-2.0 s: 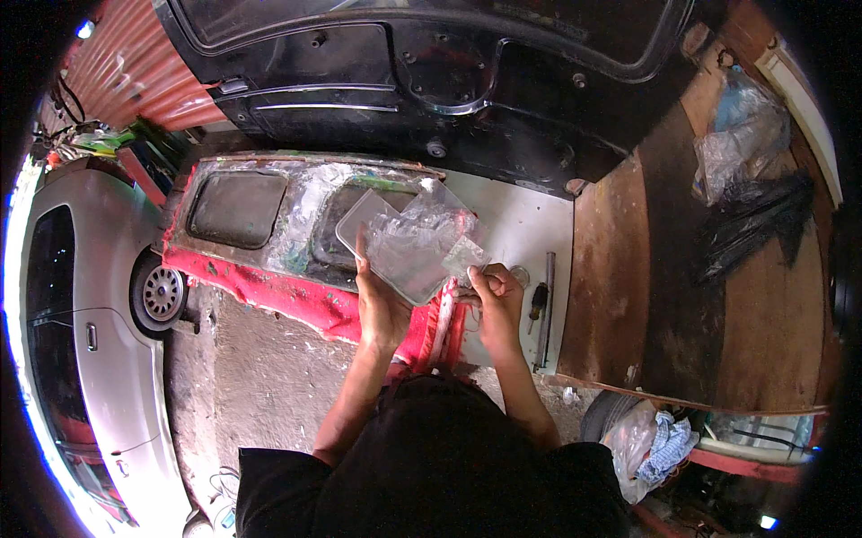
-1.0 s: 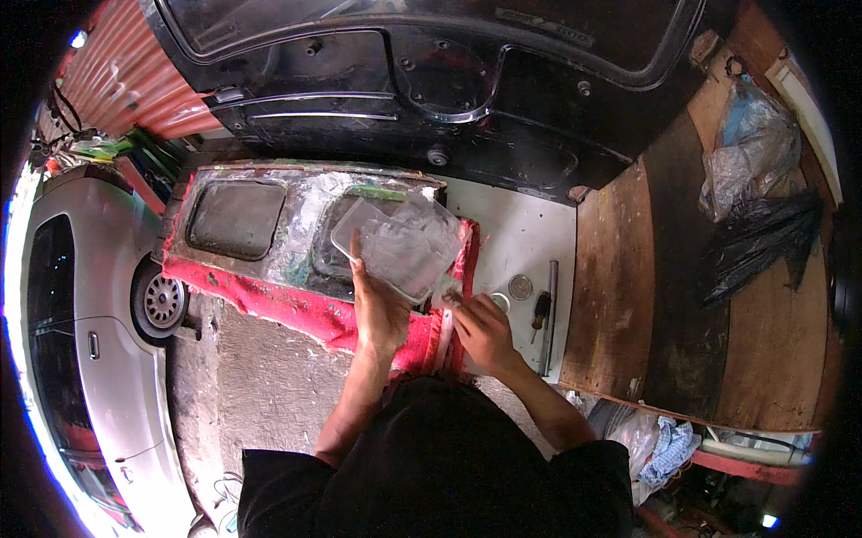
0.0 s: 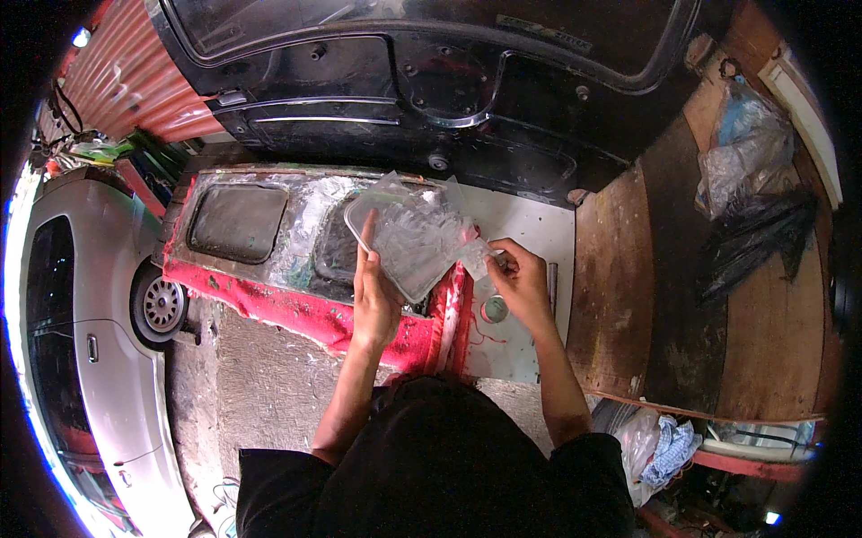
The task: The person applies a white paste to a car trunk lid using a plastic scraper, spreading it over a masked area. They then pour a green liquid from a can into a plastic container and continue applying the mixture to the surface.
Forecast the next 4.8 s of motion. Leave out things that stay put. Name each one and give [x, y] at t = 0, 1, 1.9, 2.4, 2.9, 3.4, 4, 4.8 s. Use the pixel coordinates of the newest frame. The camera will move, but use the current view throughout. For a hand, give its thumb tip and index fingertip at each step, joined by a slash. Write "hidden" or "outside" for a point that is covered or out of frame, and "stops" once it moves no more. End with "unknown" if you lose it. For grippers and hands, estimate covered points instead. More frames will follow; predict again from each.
clear plastic mixing tray: [408, 239] [401, 244] [383, 270] [377, 279] [294, 263] [260, 231] [259, 221] [260, 217]
small square scraper: [475, 257] [419, 303] [415, 289] [390, 314] [359, 272] [347, 239] [349, 204] [328, 191]
left hand: [372, 250]/[372, 214] [365, 263]/[360, 226] [346, 291]/[350, 249] [350, 299]/[348, 266] [263, 275]/[279, 252] [228, 237]/[247, 220] [232, 225]/[248, 215] [234, 218]/[249, 211]
right hand: [487, 261]/[489, 252] [436, 302]/[435, 294] [430, 296]/[432, 282] [400, 315]/[400, 303] [362, 277]/[366, 276] [349, 247]/[351, 249] [350, 208]/[352, 211] [331, 197]/[330, 189]

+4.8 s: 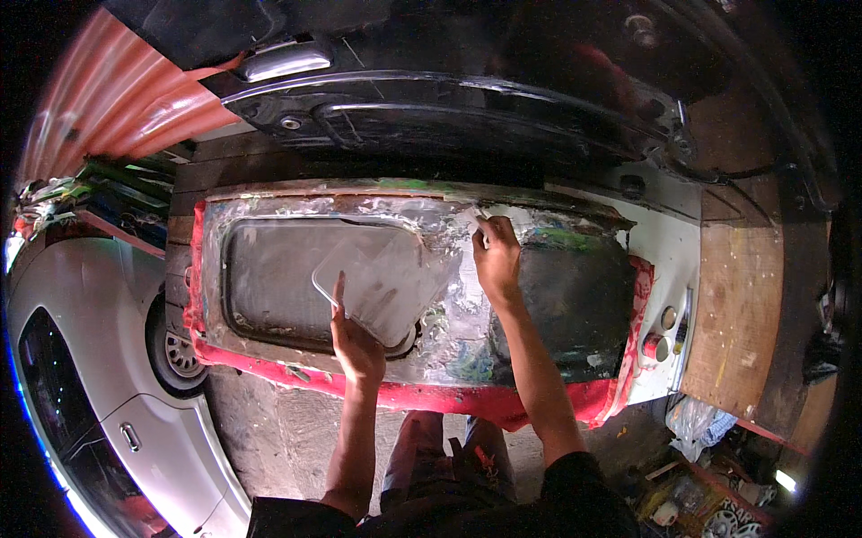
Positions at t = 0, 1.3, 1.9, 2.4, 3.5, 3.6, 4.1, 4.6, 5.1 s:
clear plastic mixing tray: [379, 289] [374, 280] [367, 284] [377, 303] [567, 353] [566, 353] [559, 344] [553, 335] [568, 342]
small square scraper: [474, 221] [461, 218] [442, 276] [490, 306] [608, 317] [605, 313] [597, 315] [608, 317] [659, 332]
left hand: [335, 306]/[343, 273] [329, 301]/[335, 269] [321, 309]/[330, 276] [327, 328]/[334, 282] [537, 377]/[534, 358] [535, 376]/[532, 358] [531, 356]/[524, 338] [523, 344]/[507, 330] [617, 359]/[625, 340]
right hand: [479, 230]/[479, 218] [465, 235]/[462, 222] [455, 292]/[447, 283] [504, 317]/[510, 300] [619, 324]/[618, 318] [616, 320]/[613, 314] [622, 329]/[619, 324] [616, 320]/[615, 316] [664, 337]/[663, 335]

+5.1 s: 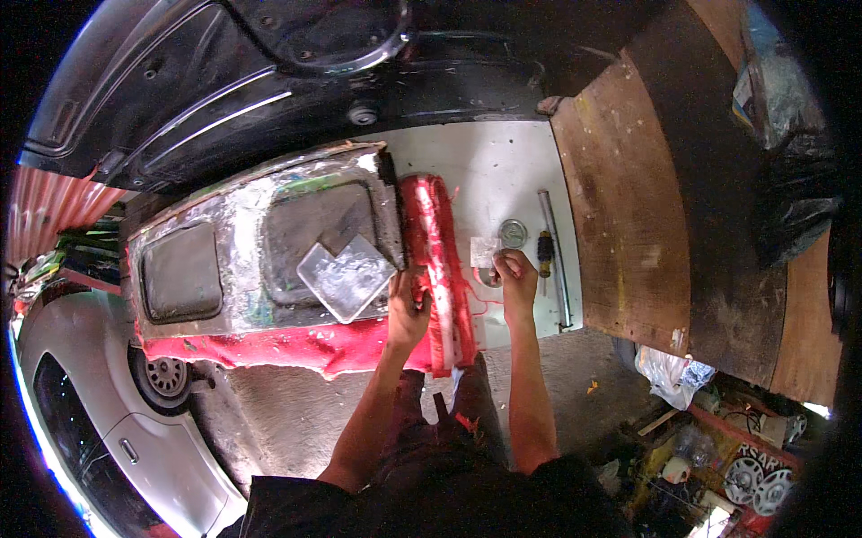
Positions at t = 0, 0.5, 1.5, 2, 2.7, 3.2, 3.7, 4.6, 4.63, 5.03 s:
small square scraper: [485, 252] [523, 255] [423, 312] [339, 309] [319, 299] [303, 292] [293, 291] hidden hidden hidden
small red putty can: [488, 274] [486, 275] [410, 319] [324, 327] [307, 310] [298, 297] [283, 296] [286, 297] [287, 298] [290, 291]
left hand: [423, 293]/[420, 268] [490, 292]/[477, 255] [427, 326]/[389, 288] [352, 338]/[319, 296] [331, 316]/[299, 279] [326, 304]/[291, 265] [317, 298]/[275, 265] [313, 296]/[281, 281] [314, 298]/[282, 282] [314, 296]/[290, 275]
right hand: [494, 256]/[495, 255] [529, 265]/[537, 259] [450, 321]/[453, 313] [362, 329]/[347, 314] [338, 317]/[326, 293] [322, 309]/[305, 288] [311, 302]/[297, 282] [317, 307]/[318, 274] [318, 307]/[319, 274] [328, 299]/[327, 264]

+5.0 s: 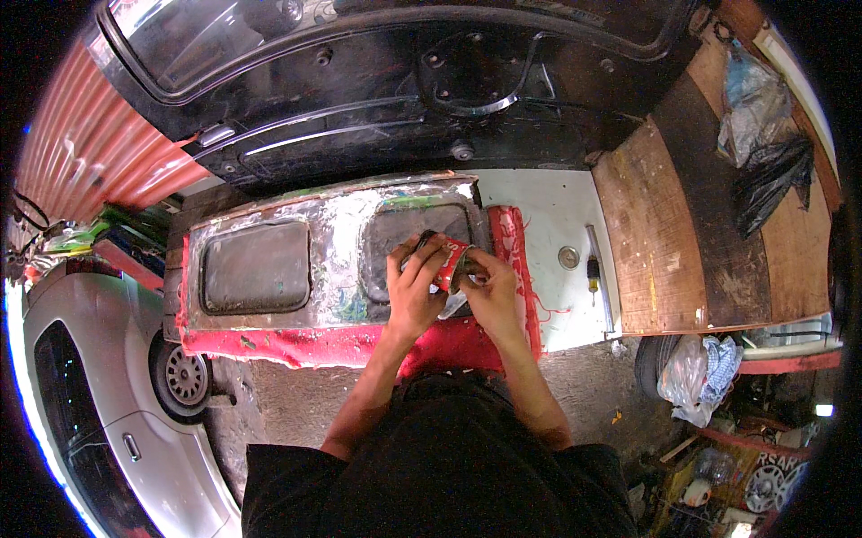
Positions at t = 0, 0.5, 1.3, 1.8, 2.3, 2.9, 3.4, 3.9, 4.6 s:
small red putty can: [444, 262] [441, 261] [446, 262] [444, 262] [439, 262] [425, 264] stops
left hand: [444, 279]/[446, 249] [439, 280]/[446, 251] [435, 283]/[454, 257] [433, 283]/[450, 257] [433, 283]/[442, 253] [427, 283]/[420, 246] [448, 289]/[410, 249] [439, 273]/[405, 241] [429, 279]/[426, 253]
right hand: [457, 281]/[460, 253] [452, 284]/[449, 257] [455, 279]/[449, 247] [457, 286]/[452, 253] [456, 286]/[449, 258] [460, 282]/[453, 262] [466, 283]/[478, 259] [452, 285]/[465, 265] [451, 281]/[458, 261]

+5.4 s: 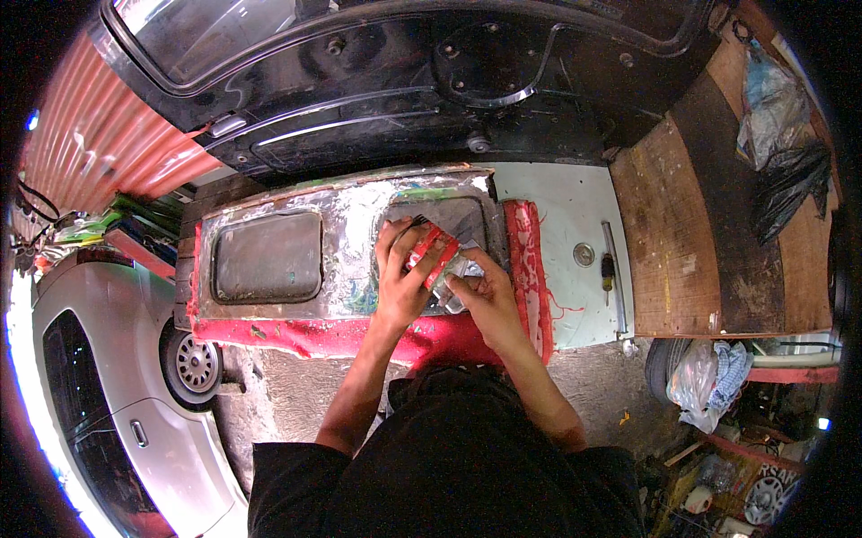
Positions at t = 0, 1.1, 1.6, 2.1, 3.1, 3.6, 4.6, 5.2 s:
small square scraper: [461, 266] [434, 251] [439, 260] [445, 261] [446, 257] [448, 260] [423, 252] [434, 265]
small red putty can: [431, 253] [413, 258] [413, 256] [413, 253] [428, 256] [425, 252] [400, 266] [395, 274]
left hand: [440, 268]/[444, 244] [426, 265]/[408, 243] [427, 264]/[414, 246] [425, 261]/[403, 235] [432, 262]/[436, 231] [424, 263]/[426, 226] [406, 303]/[403, 235] [399, 308]/[394, 248]
right hand: [446, 280]/[450, 262] [449, 272]/[442, 256] [437, 278]/[442, 263] [444, 279]/[450, 257] [459, 271]/[454, 252] [443, 276]/[446, 254] [458, 269]/[430, 259] [446, 276]/[439, 252]

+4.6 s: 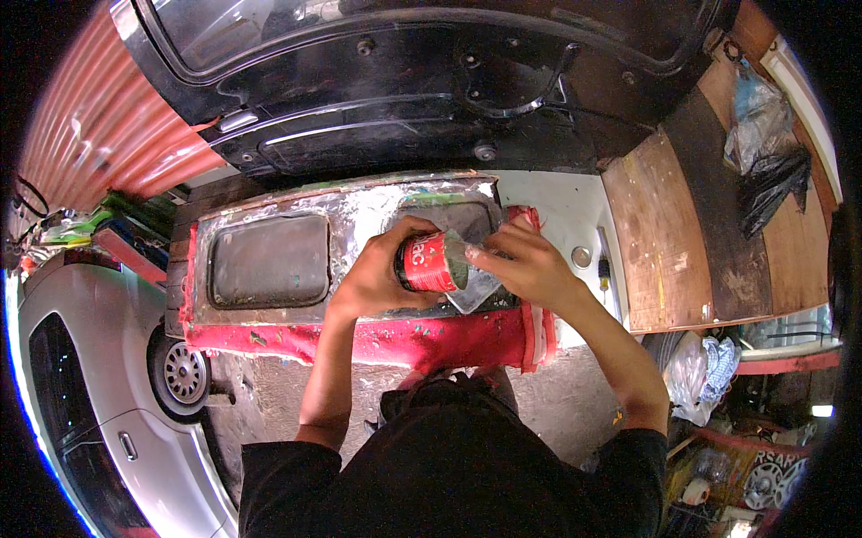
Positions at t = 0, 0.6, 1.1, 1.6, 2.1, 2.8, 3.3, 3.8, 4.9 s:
small square scraper: [457, 247] [461, 262] [490, 267] [517, 253] [488, 269] [472, 254] [464, 258] [462, 262] [461, 266]
small red putty can: [432, 262] [424, 271] [444, 274] [459, 272] [454, 275] [439, 263] [430, 262] [419, 257] [402, 262]
left hand: [438, 299]/[436, 232] [426, 305]/[425, 245] [453, 301]/[436, 246] [459, 303]/[448, 249] [440, 243]/[452, 246] [428, 241]/[440, 240] [427, 251]/[430, 237] [411, 247]/[415, 233] [357, 243]/[389, 235]
right hand: [488, 265]/[466, 254] [473, 273]/[466, 249] [501, 278]/[497, 257] [526, 267]/[525, 244] [507, 283]/[480, 275] [479, 264]/[472, 239] [464, 276]/[459, 246] [467, 273]/[462, 247] [485, 277]/[473, 264]

